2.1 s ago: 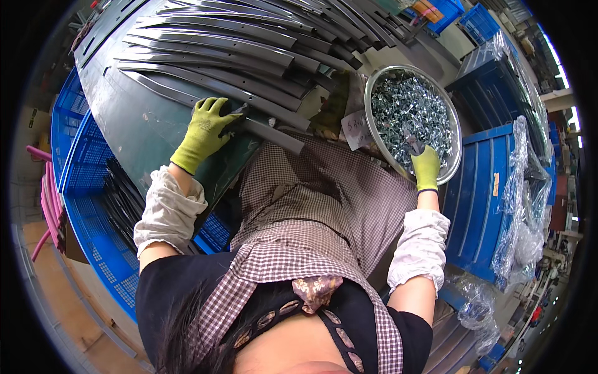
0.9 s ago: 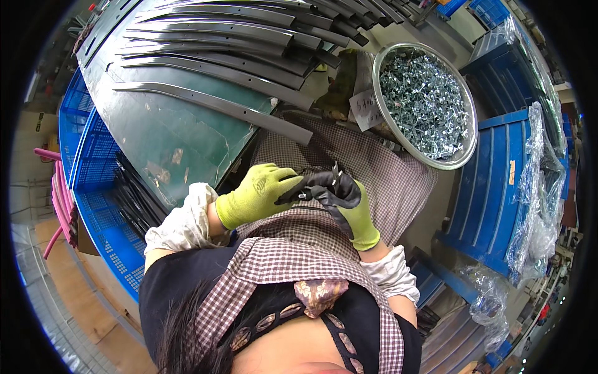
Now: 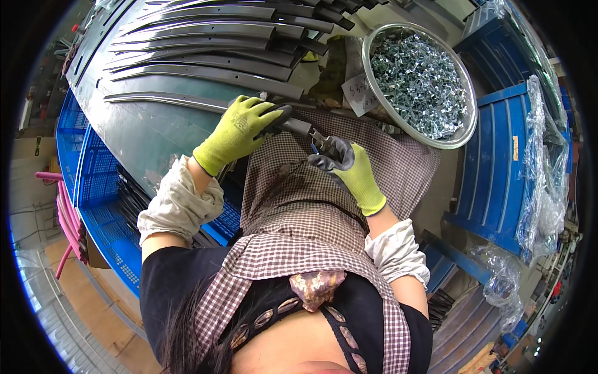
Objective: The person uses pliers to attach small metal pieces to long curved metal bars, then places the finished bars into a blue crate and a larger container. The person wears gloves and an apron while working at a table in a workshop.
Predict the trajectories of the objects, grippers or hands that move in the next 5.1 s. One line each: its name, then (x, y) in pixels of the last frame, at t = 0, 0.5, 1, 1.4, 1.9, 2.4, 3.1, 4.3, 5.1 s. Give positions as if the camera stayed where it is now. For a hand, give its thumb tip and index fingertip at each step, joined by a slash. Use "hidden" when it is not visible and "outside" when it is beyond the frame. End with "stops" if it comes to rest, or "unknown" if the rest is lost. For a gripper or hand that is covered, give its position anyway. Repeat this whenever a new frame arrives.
small pliers: (320, 142) (321, 151) (315, 141) (334, 146) (325, 154) (325, 155) (411, 102) (322, 161) (324, 146)
long curved metal bar: (207, 104) (210, 110) (212, 111) (212, 111) (211, 110) (212, 111) (194, 136) stops
long curved metal bar: (209, 72) (209, 72) (209, 72) (209, 72) (209, 72) (209, 72) (209, 72) (209, 72) (214, 107)
small metal clip: (312, 134) (309, 148) (298, 141) hidden hidden hidden hidden hidden hidden
small metal clip: hidden hidden hidden hidden hidden hidden hidden (306, 161) (310, 145)
left hand: (264, 134)/(282, 110) (268, 147)/(286, 120) (270, 147)/(288, 123) (267, 146)/(284, 123) (268, 146)/(285, 122) (270, 145)/(287, 121) (253, 136)/(269, 107) (292, 191)/(304, 176) (275, 143)/(295, 121)
right hand: (317, 160)/(323, 146) (316, 165)/(319, 142) (315, 149)/(312, 140) (340, 163)/(338, 150) (338, 165)/(337, 157) (337, 167)/(335, 160) (408, 116)/(417, 114) (311, 190)/(316, 172) (318, 157)/(319, 135)

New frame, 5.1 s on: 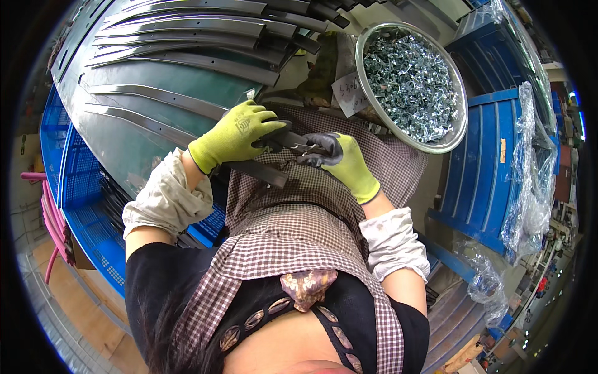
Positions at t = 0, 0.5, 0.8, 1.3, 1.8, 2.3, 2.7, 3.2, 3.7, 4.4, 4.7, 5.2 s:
small pliers: (313, 149) (324, 147) (315, 155) (414, 113) (428, 101) (432, 93) (325, 158) (327, 137) (315, 139) (321, 148) (316, 150) (418, 117)
long curved metal bar: (198, 105) (199, 105) (199, 105) (187, 124) stops
long curved metal bar: (191, 59) (191, 59) (191, 59) (191, 59) (195, 90) (195, 93) (198, 94) (199, 93) (200, 98) (204, 99) (203, 99) (154, 141)
small metal clip: hidden hidden hidden hidden hidden hidden (304, 179) (312, 131) (298, 138) hidden hidden hidden
left hand: (262, 145)/(283, 121) (264, 145)/(284, 120) (263, 145)/(282, 121) (230, 105)/(243, 76) (237, 116)/(253, 93) (262, 136)/(277, 110) (280, 190)/(295, 172) (266, 128)/(284, 100) (263, 137)/(282, 113) (265, 135)/(283, 113) (261, 139)/(281, 117) (204, 145)/(200, 123)
right hand: (306, 160)/(308, 137) (328, 161)/(329, 153) (322, 164)/(322, 156) (408, 118)/(414, 115) (420, 100)/(418, 102) (422, 98)/(420, 96) (313, 175)/(306, 165) (314, 151)/(321, 133) (309, 149)/(313, 130) (333, 161)/(329, 153) (321, 160)/(324, 152) (414, 122)/(424, 118)

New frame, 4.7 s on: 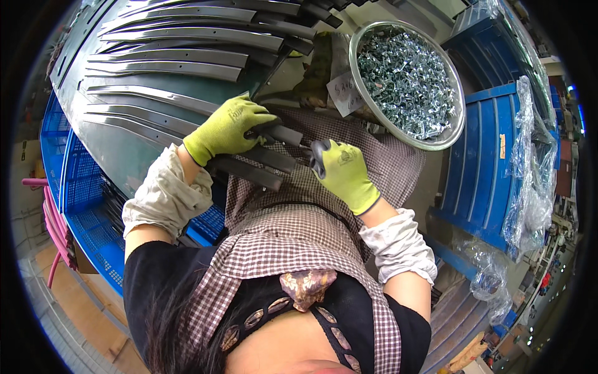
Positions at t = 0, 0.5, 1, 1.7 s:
small pliers: (310, 151) (413, 114) (432, 105) (347, 140)
long curved metal bar: (196, 104) (151, 147) (149, 155) (149, 155)
long curved metal bar: (165, 67) (165, 67) (155, 76) (188, 102)
left hand: (256, 141)/(275, 119) (200, 149)/(195, 127) (205, 96)/(217, 70) (271, 160)/(281, 131)
right hand: (316, 160)/(319, 152) (410, 119)/(419, 115) (427, 105)/(431, 99) (340, 151)/(338, 131)

